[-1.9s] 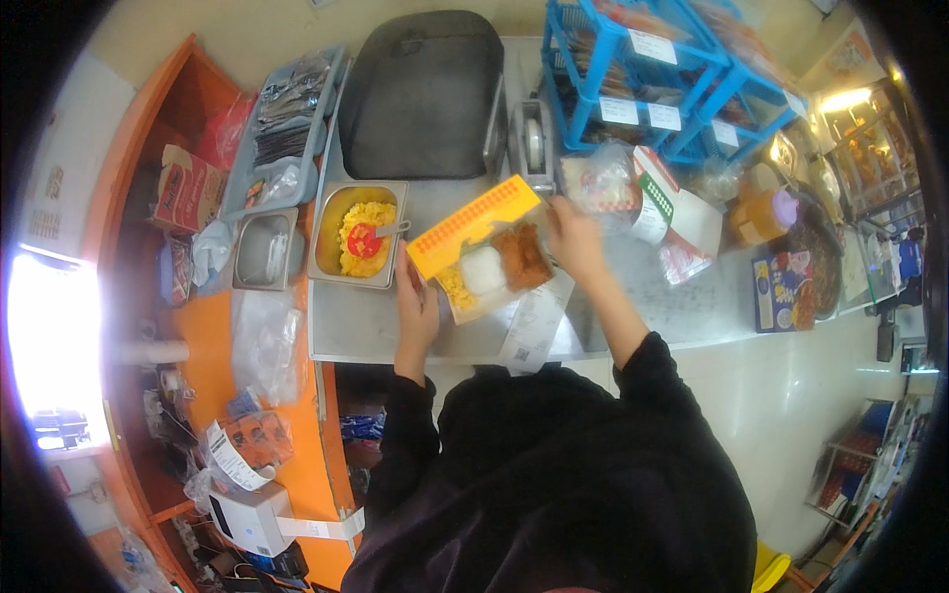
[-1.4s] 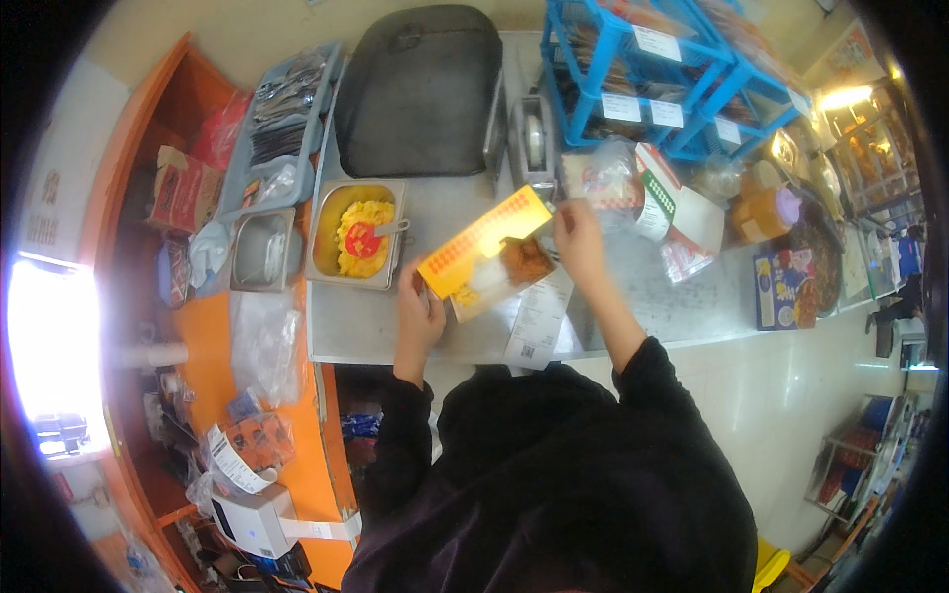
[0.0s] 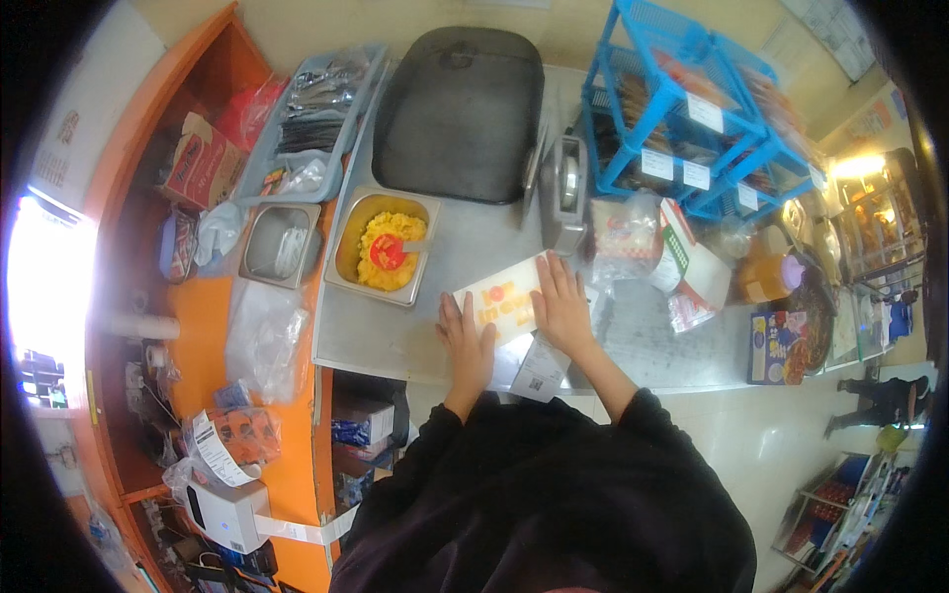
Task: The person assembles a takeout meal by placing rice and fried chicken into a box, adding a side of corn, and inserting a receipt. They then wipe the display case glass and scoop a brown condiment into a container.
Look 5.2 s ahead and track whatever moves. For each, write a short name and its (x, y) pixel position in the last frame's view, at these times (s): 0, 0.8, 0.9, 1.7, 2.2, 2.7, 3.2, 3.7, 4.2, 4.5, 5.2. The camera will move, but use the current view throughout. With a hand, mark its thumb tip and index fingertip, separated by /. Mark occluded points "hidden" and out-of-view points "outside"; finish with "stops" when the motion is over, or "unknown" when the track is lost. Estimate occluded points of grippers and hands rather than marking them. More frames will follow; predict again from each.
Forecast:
strip of printed labels: (307, 531) (307, 531) (307, 531) (325, 537) outside outside outside outside outside (309, 589) (301, 557)
left hand: (490, 326)/(461, 296) (495, 337)/(484, 319) (503, 347)/(484, 327) (361, 506)/(350, 508) (338, 535)/(335, 519) (325, 552)/(318, 534) (323, 556)/(314, 540) (315, 555)/(310, 536) (327, 547)/(322, 529) (315, 542)/(316, 528) (321, 531)/(326, 515)
right hand: (533, 292)/(541, 259) (584, 364)/(586, 355) (582, 357)/(585, 345) (512, 400)/(505, 383) (392, 540)/(365, 524) (382, 558)/(357, 546) (378, 554)/(356, 544) (372, 551)/(350, 542) (322, 531)/(304, 525) (328, 533)/(312, 528) (347, 555)/(341, 550)

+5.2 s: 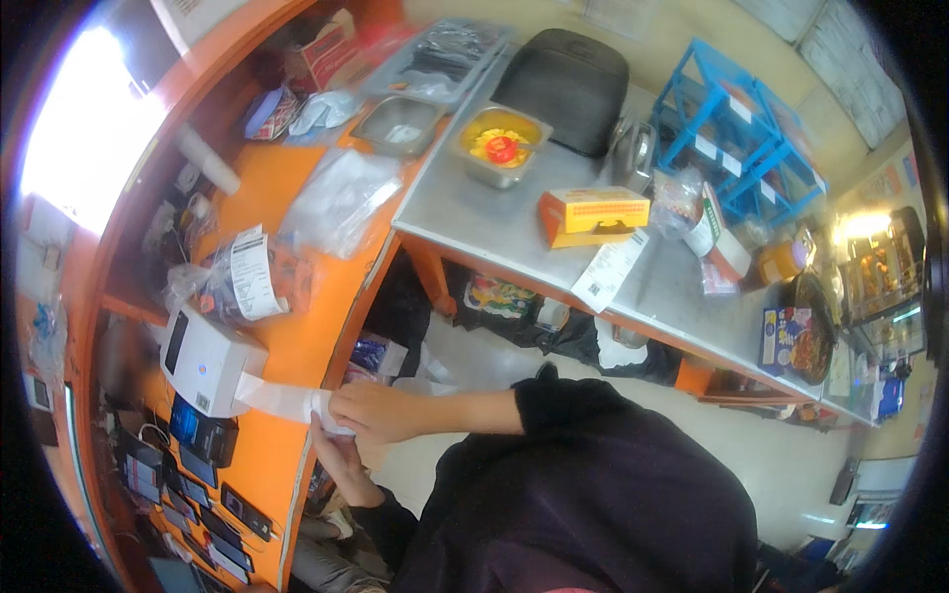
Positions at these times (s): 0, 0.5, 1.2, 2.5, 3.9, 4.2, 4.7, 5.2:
yellow and white takeout box: (595, 216) (595, 216) (583, 223) (580, 206) (554, 253) (553, 254) (567, 254) (583, 241)
paper order receipt: (609, 270) (609, 270) (609, 270) (609, 270) (614, 229) stops
strip of printed labels: (297, 403) (322, 371) (322, 371) (322, 371) (322, 371) (322, 371) hidden hidden
left hand: (312, 416)/(325, 401) (531, 264)/(513, 220) (535, 259)/(552, 232) (560, 204)/(539, 203) (527, 248)/(509, 217) (524, 248)/(509, 219) (526, 251)/(521, 215) (567, 298)/(585, 242)
right hand: (349, 426)/(345, 418) (634, 235)/(648, 211) (631, 257)/(625, 226) (603, 235)/(608, 229) (624, 225)/(615, 234) (609, 252)/(617, 239) stops

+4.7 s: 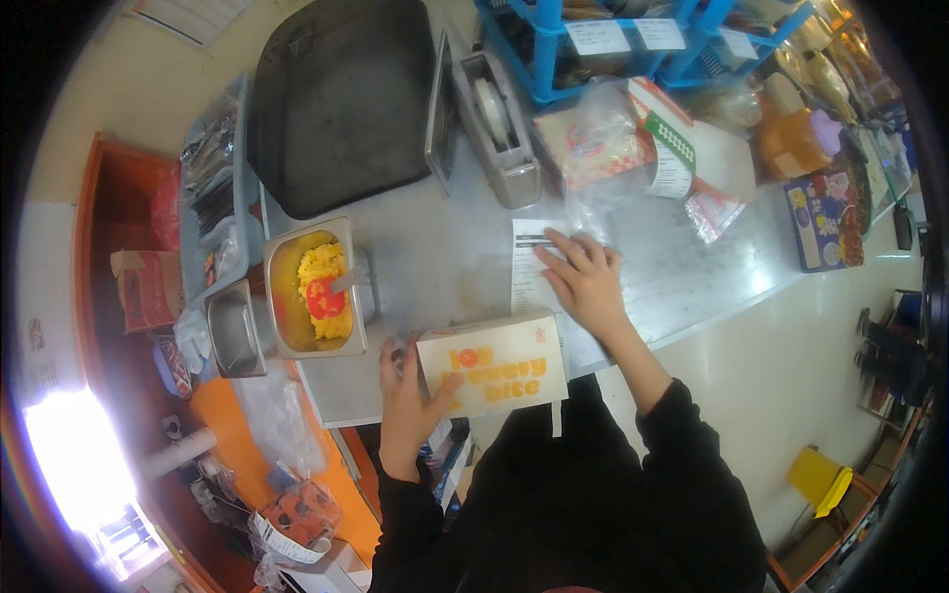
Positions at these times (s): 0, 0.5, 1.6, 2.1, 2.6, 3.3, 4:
yellow and white takeout box: (492, 365) (497, 359) (549, 393) hidden hidden hidden hidden
paper order receipt: (534, 270) (530, 262) (558, 278) (558, 278) hidden hidden hidden
left hand: (449, 377)/(412, 336) (527, 401)/(506, 322) (682, 388)/(693, 335) (819, 372)/(830, 348) (872, 282)/(875, 266) (891, 233)/(892, 220) (892, 222)/(890, 207)
right hand: (550, 276)/(542, 252) (547, 291)/(540, 266) (677, 382)/(679, 371) (805, 360)/(811, 349) unknown

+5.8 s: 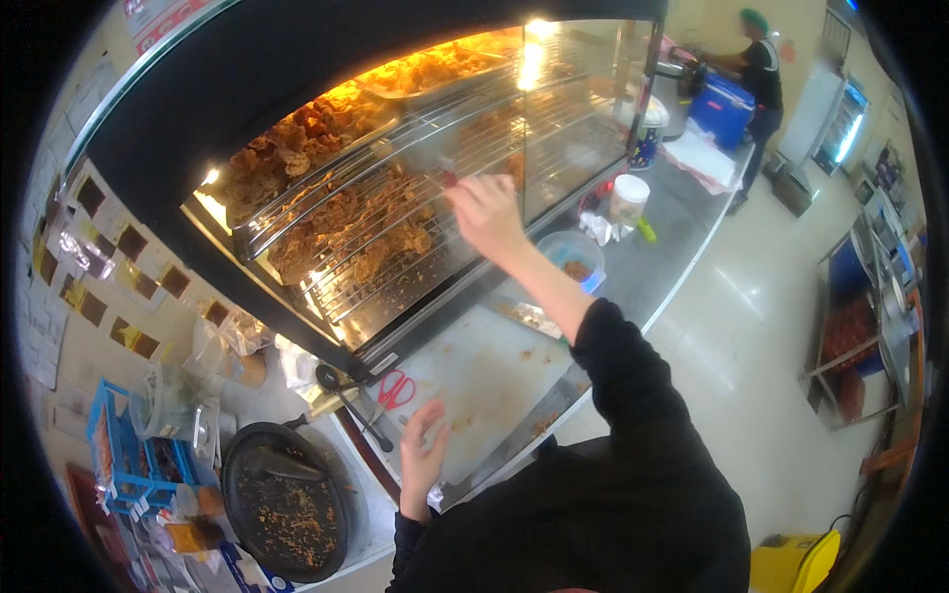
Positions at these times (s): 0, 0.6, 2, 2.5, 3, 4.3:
sliding glass warmer door: (526, 133) (555, 100) (576, 94) stops
white paper tissue: (596, 227) hidden (604, 208) (471, 234) (414, 186) (424, 217)
left hand: (448, 428)/(437, 405) (341, 395)/(325, 391) (422, 394)/(410, 387) (453, 237)/(435, 222) (380, 194)/(370, 192) (447, 219)/(415, 209)
right hand: (455, 202)/(450, 196) (531, 149)/(549, 144) (617, 215)/(622, 212) (488, 232)/(498, 210) (446, 179)/(457, 165) (483, 255)/(480, 220)

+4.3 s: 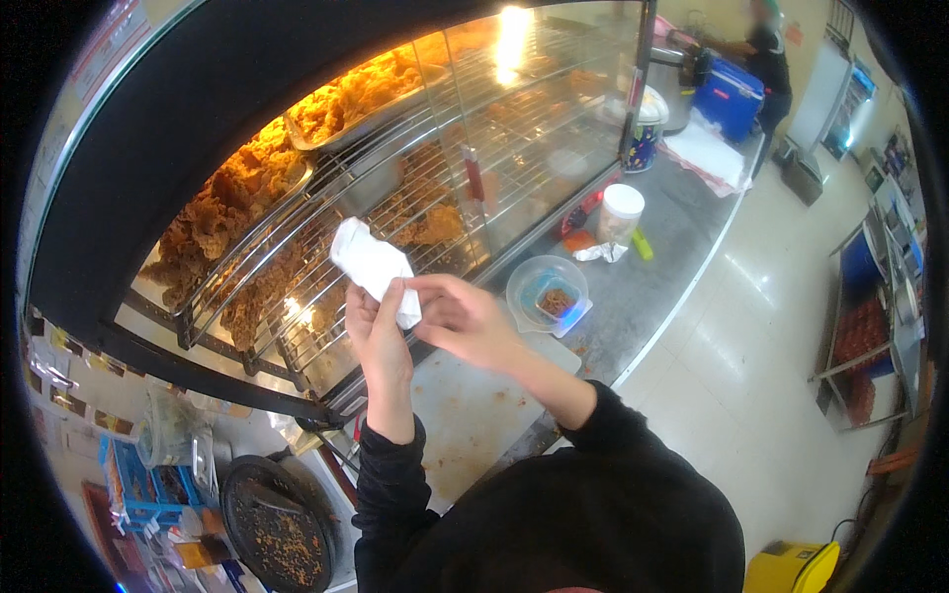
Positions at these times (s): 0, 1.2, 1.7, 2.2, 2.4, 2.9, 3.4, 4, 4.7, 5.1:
white paper tissue: (374, 270) (325, 202) (328, 197) (319, 216) (310, 220) (296, 243) (295, 254) (293, 262) (341, 390) (422, 443)
white paper tissue: (601, 252) (455, 262) (469, 275) (452, 251) (439, 233) (416, 169) (412, 168) (430, 192) (496, 328) (526, 399)
steel pan of brown condiment: (366, 178) (366, 178) (369, 176) (367, 191) (364, 198) (361, 214) (358, 229) (366, 232) (387, 323) (451, 396)
steel pan lid: hidden hidden hidden hidden hidden hidden (345, 202) (353, 196) (375, 307) (447, 390)
left hand: (390, 281)/(361, 264) (329, 209)/(318, 203) (318, 201)/(319, 198) (317, 224)/(316, 215) (313, 234)/(315, 228) (303, 252)/(307, 252) (292, 263)/(297, 263) (299, 266)/(304, 263) (358, 405)/(357, 388) (436, 453)/(435, 438)
right hand: (432, 319)/(427, 278) (472, 272)/(477, 279) (484, 286)/(488, 293) (471, 253)/(474, 256) (467, 221)/(468, 217) (428, 182)/(436, 167) (425, 154)/(422, 152) (425, 179)/(432, 167) (493, 323)/(501, 301) (522, 396)/(527, 385)

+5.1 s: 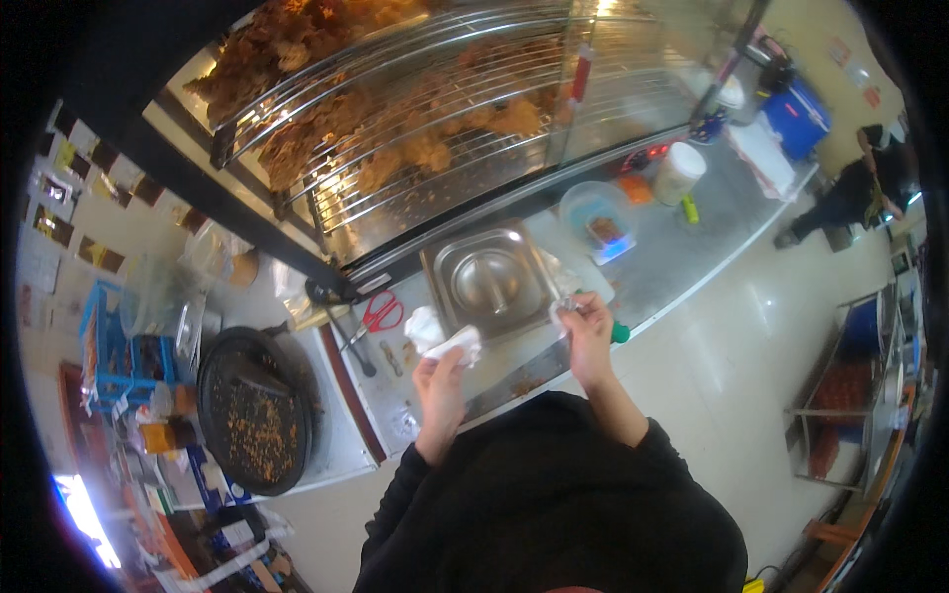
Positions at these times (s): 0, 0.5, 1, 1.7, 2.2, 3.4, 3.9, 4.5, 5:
white paper tissue: (442, 337) (475, 319) (458, 343) (438, 340) (431, 330) (365, 343) (460, 301) (447, 337) (455, 331)
white paper tissue: (564, 311) (571, 286) (564, 250) (526, 233) (641, 226) (668, 231) stops
steel pan of brown condiment: (491, 289) (505, 271) stops
steel pan lid: (489, 280) (503, 264) (506, 270) (506, 266) (629, 238) (664, 238) stops
black serving ladle: (341, 329) (341, 329) (341, 329) (341, 329) (341, 329) (341, 329) (475, 293) (537, 258) (676, 217)
left hand: (454, 350)/(456, 334) (480, 333)/(477, 321) (464, 356)/(452, 351) (444, 351)/(432, 346) (436, 343)/(425, 337) (369, 362)/(373, 347) (463, 324)/(469, 306) (442, 349)/(450, 327) (452, 344)/(464, 328)
right hand: (560, 308)/(568, 298) (571, 278)/(577, 272) (559, 270)/(567, 260) (509, 268)/(509, 261) (648, 247)/(651, 233) (523, 332)/(532, 327) (494, 344)/(492, 348) (554, 286)/(555, 277) (645, 261)/(668, 254)

